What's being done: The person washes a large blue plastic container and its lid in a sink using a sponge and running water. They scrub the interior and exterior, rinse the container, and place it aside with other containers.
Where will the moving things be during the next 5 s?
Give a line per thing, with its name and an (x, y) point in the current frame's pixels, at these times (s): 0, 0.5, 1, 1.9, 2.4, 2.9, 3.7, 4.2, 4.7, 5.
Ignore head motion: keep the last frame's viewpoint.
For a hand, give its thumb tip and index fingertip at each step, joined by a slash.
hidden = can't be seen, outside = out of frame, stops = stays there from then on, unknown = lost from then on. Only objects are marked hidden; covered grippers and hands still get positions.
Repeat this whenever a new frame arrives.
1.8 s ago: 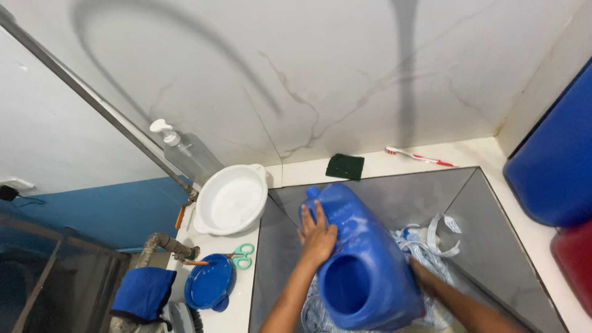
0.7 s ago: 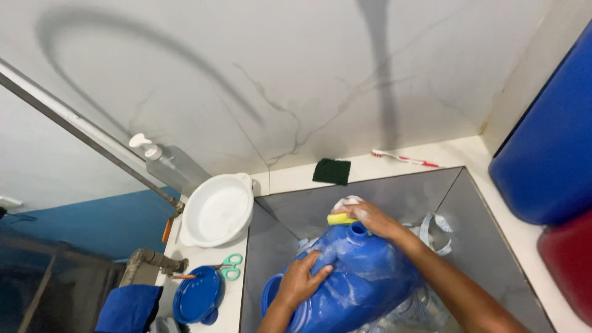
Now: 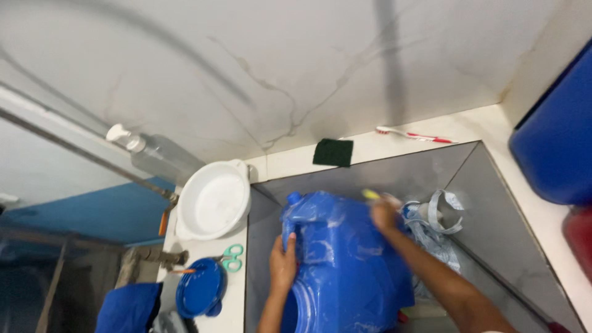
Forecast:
large blue plastic water container: (340, 266) (363, 263) (386, 294) outside outside outside outside outside (349, 323) (361, 302)
yellow and green sponge: (377, 198) (366, 179) (434, 252) hidden hidden hidden hidden hidden outside (458, 255)
left hand: (293, 235)/(294, 237) (329, 223)/(315, 214) (377, 280)/(357, 262) outside outside outside outside outside outside (347, 324)/(336, 324)
right hand: (371, 201)/(372, 198) (359, 197)/(359, 183) (443, 274)/(429, 245) outside outside outside outside outside outside (484, 235)/(471, 252)

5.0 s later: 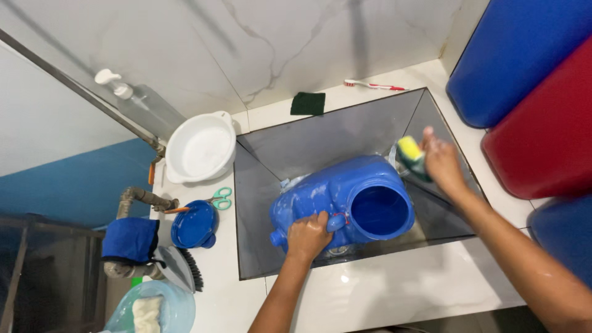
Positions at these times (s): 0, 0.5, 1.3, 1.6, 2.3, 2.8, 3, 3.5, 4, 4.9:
large blue plastic water container: (340, 202) (333, 176) (332, 195) (332, 198) (319, 195) (313, 174) (313, 190) (314, 197) (313, 197) (312, 185)
yellow and green sponge: (412, 154) (384, 128) (371, 127) (358, 124) (285, 139) (250, 136) (235, 135) (224, 144) (212, 154) (212, 154)
orange tap lever: (152, 173) (152, 173) (143, 171) (138, 171) stops
left hand: (330, 220)/(321, 222) (326, 180)/(315, 176) (144, 162)/(146, 174) (247, 164)/(236, 156) (296, 177)/(285, 176) (301, 178)/(291, 174) (300, 176)/(290, 175) (299, 178)/(288, 176) (291, 175)/(280, 178) (290, 163)/(283, 150)
right hand: (428, 132)/(420, 152) (383, 140)/(379, 116) (367, 137)/(365, 122) (356, 130)/(347, 119) (271, 135)/(265, 135) (198, 172)/(188, 160) (223, 141)/(209, 129) (266, 132)/(274, 132) (270, 121)/(269, 125) (285, 121)/(285, 127)

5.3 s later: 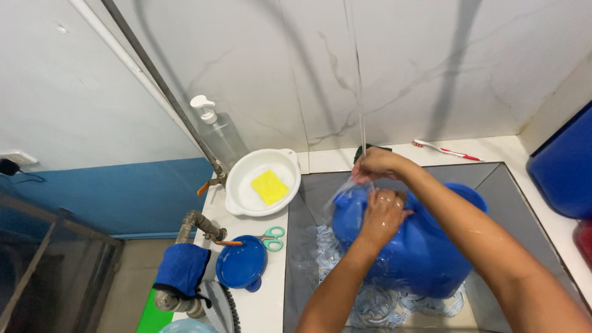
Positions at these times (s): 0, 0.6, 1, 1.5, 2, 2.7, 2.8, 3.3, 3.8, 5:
large blue plastic water container: (407, 239) (395, 243) (390, 243) (395, 248) (437, 292) (463, 332) outside (391, 282) (385, 264) (348, 239)
left hand: (408, 214)/(400, 195) (390, 215)/(375, 204) (377, 212)/(377, 221) (386, 213)/(387, 228) (444, 308)/(430, 293) outside outside (384, 265)/(366, 255) (358, 222)/(345, 228) (274, 319)/(291, 309)
right hand: (360, 170)/(356, 175) (363, 167)/(358, 172) (362, 193)/(374, 195) (385, 205)/(388, 198) (453, 280)/(458, 292) (424, 276)/(430, 290) (421, 269)/(429, 284) (369, 183)/(374, 196) (356, 192)/(350, 189) (344, 115)/(357, 100)

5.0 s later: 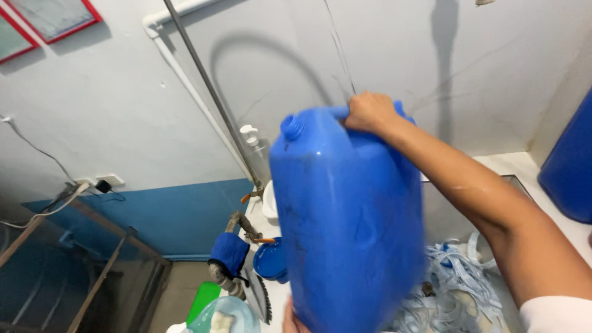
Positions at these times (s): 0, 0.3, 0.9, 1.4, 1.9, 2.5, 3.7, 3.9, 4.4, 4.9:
large blue plastic water container: (350, 217) (329, 202) (361, 224) (346, 228) (323, 226) (342, 226) (449, 206) (414, 252) (396, 256) (396, 241)
left hand: (295, 284)/(310, 280) (273, 289)/(289, 281) (280, 295)/(300, 286) (264, 285)/(284, 277) (257, 287)/(276, 279) (280, 297)/(298, 288) (349, 159)/(343, 157) (371, 204)/(355, 193) (370, 215)/(362, 217) (379, 210)/(375, 202)
right hand: (341, 128)/(351, 119) (346, 121)/(355, 111) (344, 129)/(357, 122) (347, 141)/(361, 134) (345, 137)/(359, 131) (343, 138)/(354, 130) (517, 224)/(529, 211) (457, 210)/(465, 188) (373, 187)/(371, 191) (364, 173)/(362, 177)

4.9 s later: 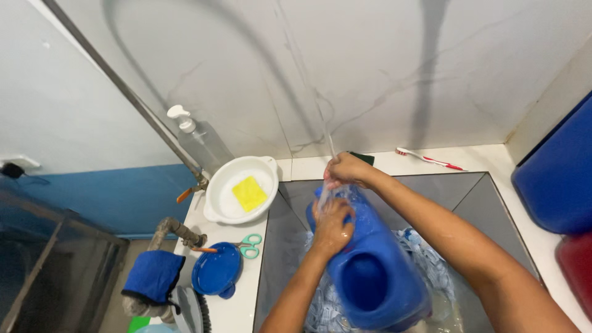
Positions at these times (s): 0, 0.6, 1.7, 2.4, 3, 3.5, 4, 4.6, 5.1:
large blue plastic water container: (368, 259) (361, 268) (372, 261) (370, 257) (370, 262) (372, 268) (360, 264) (342, 272) (337, 272)
dark green scouring pad: (364, 158) (414, 194) (411, 233) (367, 241) (412, 235) (402, 241) (368, 234) (328, 225) (367, 222)
left hand: (349, 220)/(345, 209) (345, 261)/(337, 255) (345, 268)/(336, 256) (343, 250)/(335, 249) (338, 252)/(330, 252) (338, 259)/(329, 252) (321, 238)/(314, 241) (287, 238)/(287, 250) (286, 243)/(279, 252)
right hand: (332, 172)/(330, 176) (422, 208)/(423, 196) (405, 221)/(399, 220) (389, 247)/(381, 232) (395, 227)/(388, 222) (380, 227)/(377, 223) (379, 223)/(375, 218) (338, 236)/(340, 225) (367, 229)/(372, 221)

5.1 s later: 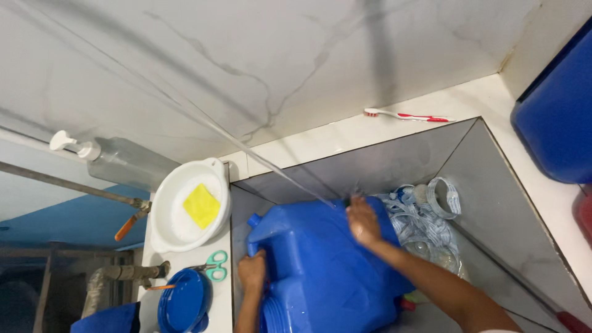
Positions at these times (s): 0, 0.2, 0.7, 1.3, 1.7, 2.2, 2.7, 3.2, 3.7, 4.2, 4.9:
large blue plastic water container: (324, 266) (320, 258) (325, 259) (326, 267) (322, 272) (325, 268) (325, 273) (332, 298) (336, 267) (340, 279) (352, 282)
dark green scouring pad: (350, 201) (371, 195) (372, 210) (345, 264) (369, 234) (288, 246) (338, 232) (387, 218) (342, 150) (343, 160) (343, 160)
left hand: (261, 247)/(256, 257) (258, 247)/(257, 255) (261, 246)/(258, 255) (263, 242)/(259, 250) (259, 247)/(255, 252) (259, 247)/(255, 252) (258, 247)/(253, 252) (335, 275)/(328, 280) (295, 279)/(272, 264) (288, 283)/(280, 261) (308, 243)/(311, 243)
right hand: (350, 212)/(355, 199) (369, 196)/(375, 194) (365, 204)/(373, 196) (344, 268)/(351, 251) (358, 239)/(364, 223) (291, 244)/(284, 221) (356, 225)/(359, 218) (377, 207)/(367, 205) (355, 166)/(351, 147) (293, 185)/(293, 195) (308, 226)/(302, 205)

